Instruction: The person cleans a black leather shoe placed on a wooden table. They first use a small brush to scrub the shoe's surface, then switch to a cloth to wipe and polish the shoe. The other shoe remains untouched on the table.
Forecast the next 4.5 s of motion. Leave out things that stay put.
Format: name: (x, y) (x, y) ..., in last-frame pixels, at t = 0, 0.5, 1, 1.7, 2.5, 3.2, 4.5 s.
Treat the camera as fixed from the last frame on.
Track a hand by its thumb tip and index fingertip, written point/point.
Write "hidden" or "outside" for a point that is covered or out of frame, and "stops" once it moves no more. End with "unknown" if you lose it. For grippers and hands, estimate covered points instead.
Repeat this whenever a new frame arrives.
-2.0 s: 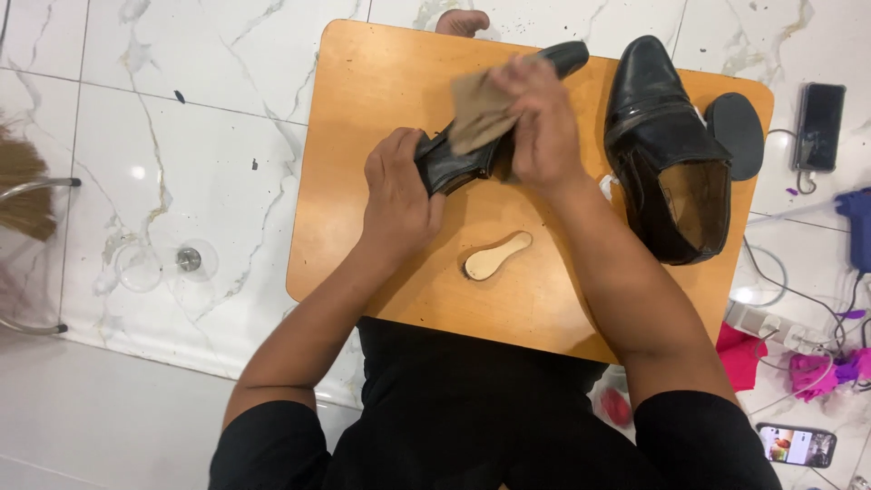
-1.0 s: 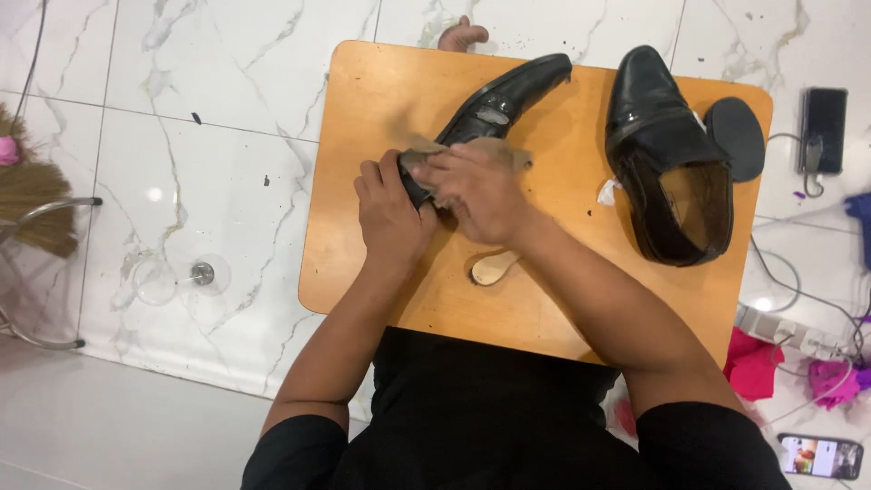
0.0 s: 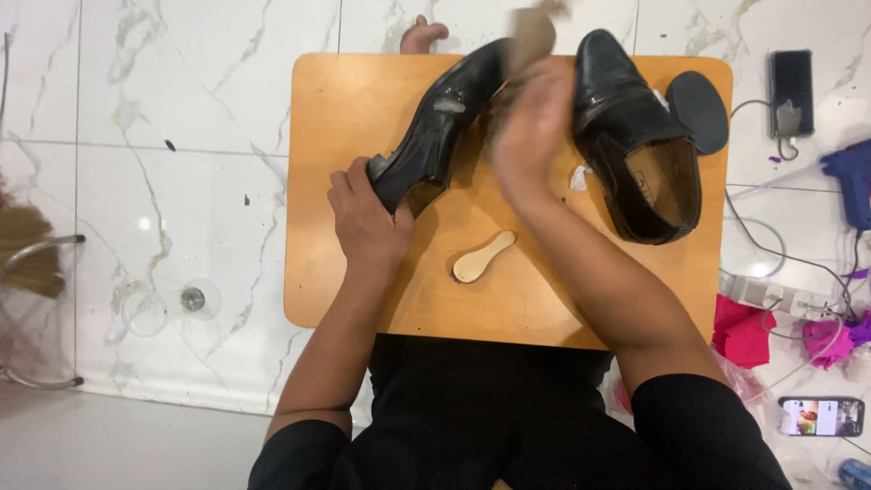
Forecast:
black leather shoe: (438, 125) (440, 125) (441, 135) (435, 121) (440, 99) (442, 108) (434, 88)
tan polishing cloth: (528, 57) (454, 106) (435, 106) (486, 42) (432, 117) (416, 83) (457, 46)
left hand: (396, 205)/(369, 162) (397, 206)/(372, 161) (399, 203)/(372, 157) (394, 200)/(368, 153) (396, 177)/(365, 131) (390, 168)/(365, 127) (389, 159)/(361, 118)
right hand: (533, 89)/(521, 78) (430, 157)/(421, 158) (446, 135)/(427, 122) (480, 88)/(460, 93) (432, 137)/(413, 147) (455, 92)/(443, 66) (443, 99)/(430, 110)

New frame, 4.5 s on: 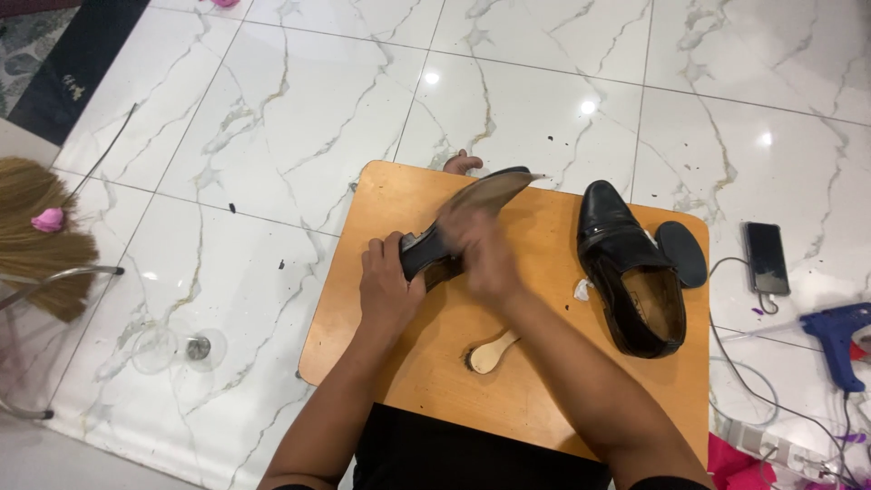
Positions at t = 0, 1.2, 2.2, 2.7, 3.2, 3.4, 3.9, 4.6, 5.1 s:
black leather shoe: (460, 226) (463, 232) (450, 257) (458, 237) (465, 241) (474, 234) (475, 236) (478, 230) (467, 239)
tan polishing cloth: (483, 199) (474, 207) (497, 211) (513, 201) (500, 215) (517, 200) (509, 195) (502, 191) (470, 207)
left hand: (417, 270)/(403, 238) (418, 270)/(405, 240) (409, 266)/(408, 256) (413, 249)/(400, 251) (470, 268)/(445, 220) (473, 265)/(452, 224) (474, 263)/(457, 222) (491, 246)/(461, 213) (480, 262)/(439, 200)
right hand: (469, 229)/(458, 235) (476, 231)/(469, 233) (475, 237)/(471, 241) (500, 213)/(492, 209) (485, 234)/(480, 237) (509, 215)/(501, 217) (506, 220)/(499, 225) (512, 210)/(506, 211) (502, 221)/(497, 203)

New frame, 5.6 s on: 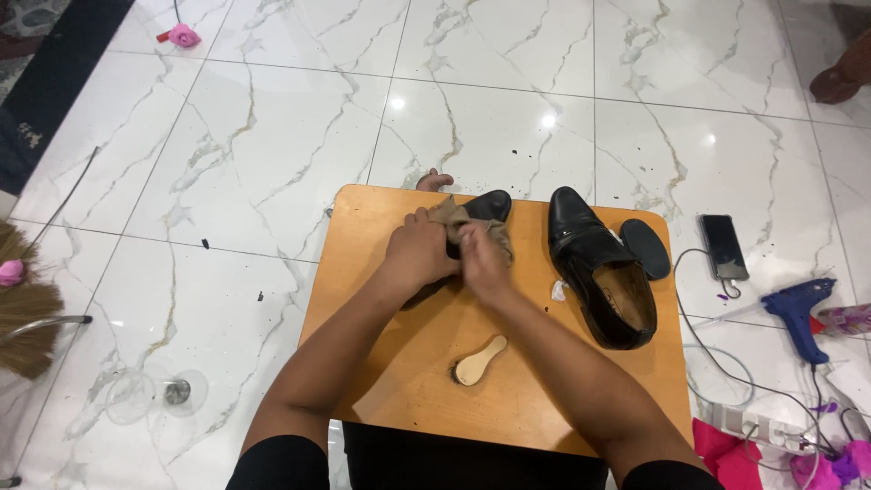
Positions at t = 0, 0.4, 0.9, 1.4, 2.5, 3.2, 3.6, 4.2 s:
tan polishing cloth: (468, 227) (469, 208) (463, 223) (463, 205) (463, 197) (467, 228) (472, 217) (462, 220)
right hand: (471, 232)/(460, 237) (473, 215)/(461, 220) (456, 234)/(449, 232) (479, 217)/(471, 222) (479, 218)/(490, 192) (462, 237)/(461, 225) (480, 236)/(484, 213) (458, 227)/(448, 230)

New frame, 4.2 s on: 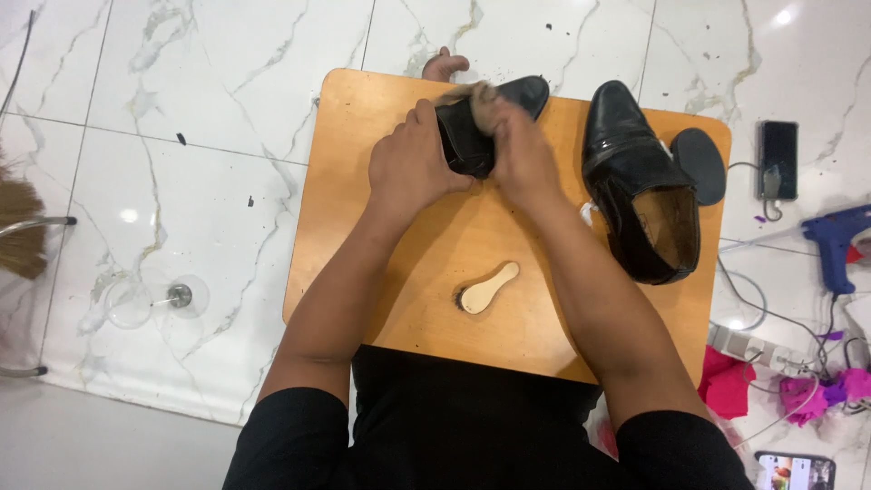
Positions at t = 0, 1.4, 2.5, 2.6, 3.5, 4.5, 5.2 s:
tan polishing cloth: (483, 105) (478, 115) (499, 88) (485, 128) (547, 128) (471, 142) (467, 116)
left hand: (476, 184)/(435, 121) (473, 184)/(431, 126) (468, 181)/(431, 123) (467, 184)/(430, 122) (468, 201)/(431, 143) (469, 197)/(424, 139) (469, 178)/(441, 123)
right hand: (477, 115)/(464, 118) (474, 136)/(468, 139) (500, 126)/(501, 124) (472, 149)/(468, 148) (595, 118)/(580, 107) (488, 156)/(476, 162) (490, 134)/(485, 138)

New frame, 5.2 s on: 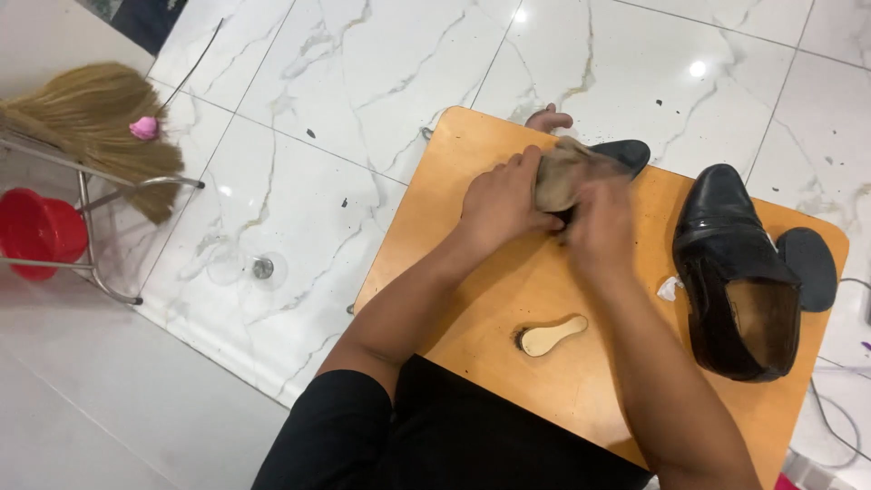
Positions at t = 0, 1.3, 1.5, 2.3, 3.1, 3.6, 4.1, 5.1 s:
black leather shoe: (561, 188) (545, 175) (547, 181) (561, 202) (555, 205) stops
tan polishing cloth: (565, 171) (559, 156) (579, 158) (622, 185) (639, 201) (558, 181) (593, 199) (570, 205)
left hand: (550, 227)/(533, 171) (546, 218)/(523, 167) (551, 222)/(528, 165) (549, 241)/(523, 192) (550, 242)/(524, 196) (537, 242)/(520, 193) (538, 241)/(523, 198) (531, 218)/(518, 193)
right hand: (585, 193)/(577, 194) (577, 188)/(573, 187) (579, 183)/(569, 178) (678, 187)/(659, 178) (649, 207)/(618, 192) (569, 222)/(562, 218) (566, 204)/(556, 206) (555, 236)/(552, 240)

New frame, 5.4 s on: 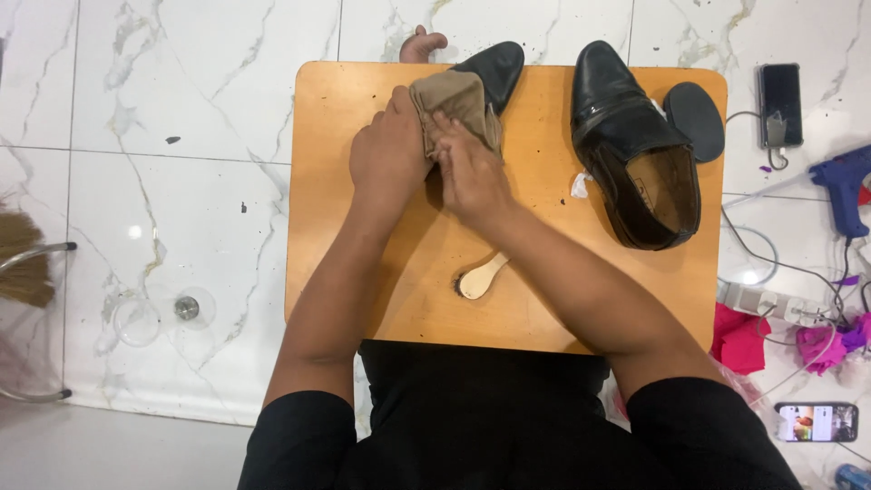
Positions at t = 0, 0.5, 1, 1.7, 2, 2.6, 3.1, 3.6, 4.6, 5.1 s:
black leather shoe: (442, 117) (442, 117) (449, 125) (436, 122) (451, 126) (437, 121) (437, 123) (454, 124) (460, 142) (460, 133)
tan polishing cloth: (456, 109) (464, 86) (488, 78) (456, 97) (522, 78) (478, 108) (505, 86) (521, 74) stops
left hand: (427, 140)/(405, 114) (445, 137)/(406, 114) (448, 155)/(406, 115) (435, 162)/(404, 114) (442, 164)/(407, 124) (437, 152)/(407, 122) (451, 162)/(410, 118) (441, 161)/(410, 123) (440, 200)/(432, 151) (437, 175)/(397, 115)
right hand: (443, 147)/(441, 143) (470, 120)/(465, 127) (486, 98)/(479, 87) (456, 131)/(447, 113) (575, 63)/(555, 52) (453, 128)/(452, 92) (469, 126)/(462, 59) (495, 76)/(502, 36) (541, 98)/(529, 60) (523, 104)/(517, 73)

